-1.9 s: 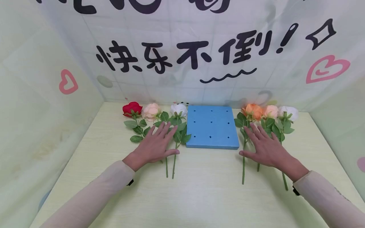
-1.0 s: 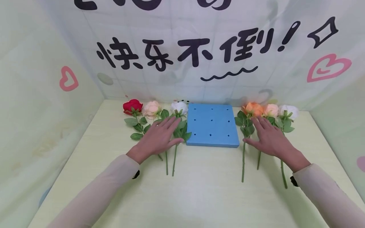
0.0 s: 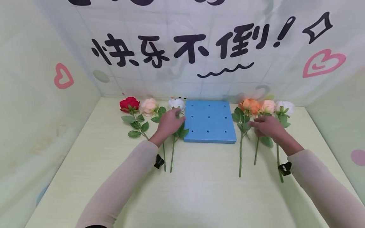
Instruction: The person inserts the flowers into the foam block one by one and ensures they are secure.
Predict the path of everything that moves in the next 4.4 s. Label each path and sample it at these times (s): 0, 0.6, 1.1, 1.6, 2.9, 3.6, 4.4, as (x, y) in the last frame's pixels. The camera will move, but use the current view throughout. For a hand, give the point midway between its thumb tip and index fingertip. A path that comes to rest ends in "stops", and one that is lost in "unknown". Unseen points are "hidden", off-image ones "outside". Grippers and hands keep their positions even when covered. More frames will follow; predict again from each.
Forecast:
orange rose with leafy stem: (243, 125) (243, 125) (243, 125) (242, 125) (249, 110) (254, 92) (262, 68)
left hand: (178, 113) (179, 115) (179, 120) stops
right hand: (243, 122) (240, 128) (236, 132) (235, 133) (240, 118) (244, 103) (248, 80)

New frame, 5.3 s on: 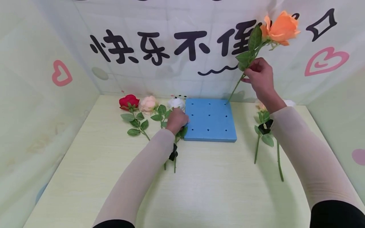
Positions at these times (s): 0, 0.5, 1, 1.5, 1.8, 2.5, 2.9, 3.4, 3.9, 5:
orange rose with leafy stem: (253, 58) (249, 59) (247, 64) (247, 64) (249, 66) stops
right hand: (240, 68) (236, 69) (234, 74) (234, 75) (236, 75) (241, 76) (252, 80) (263, 87) (263, 95) (256, 115)

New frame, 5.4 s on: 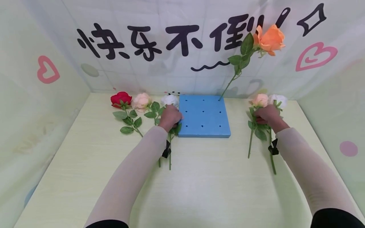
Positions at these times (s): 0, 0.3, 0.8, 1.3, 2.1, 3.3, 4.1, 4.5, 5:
peach rose with leafy stem: (254, 119) (254, 119) (254, 119) (257, 110) (260, 102) (256, 86) (244, 80) (242, 80) (239, 81)
right hand: (247, 114) (246, 115) (246, 116) (250, 107) (255, 97) (254, 79) (240, 75) (237, 77) (233, 77)

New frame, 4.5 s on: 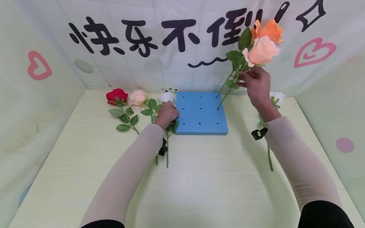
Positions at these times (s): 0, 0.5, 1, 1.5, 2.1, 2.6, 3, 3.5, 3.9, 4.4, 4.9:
peach rose with leafy stem: (240, 77) (237, 78) (236, 78) (237, 78) (235, 78) (239, 80) (245, 83) (246, 83) stops
right hand: (235, 73) (231, 74) (229, 76) (231, 76) (232, 78) (233, 76) (241, 81) (242, 81) (240, 80) (248, 81) (261, 88)

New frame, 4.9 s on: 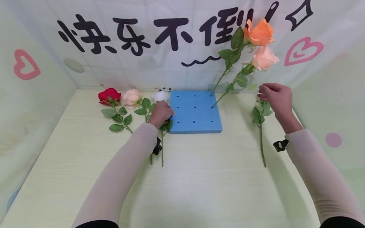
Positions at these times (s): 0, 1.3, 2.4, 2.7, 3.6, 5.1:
white rose with leafy stem: (261, 118) (261, 118) (260, 118) (260, 117) (266, 107) (270, 89)
right hand: (253, 86) (257, 112) (253, 122) (253, 121) (258, 107) (261, 91)

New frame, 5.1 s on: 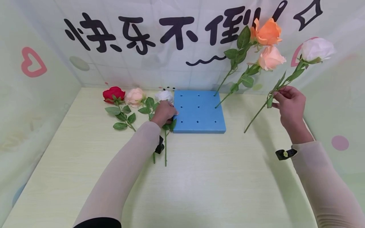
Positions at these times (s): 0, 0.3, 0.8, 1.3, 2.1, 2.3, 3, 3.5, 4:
white rose with leafy stem: (277, 90) (278, 89) (272, 85) (259, 83) (249, 84) (247, 86) (253, 88) (255, 91) (255, 90)
right hand: (267, 91) (266, 91) (259, 88) (245, 86) (235, 89) (233, 91) (238, 93) stops

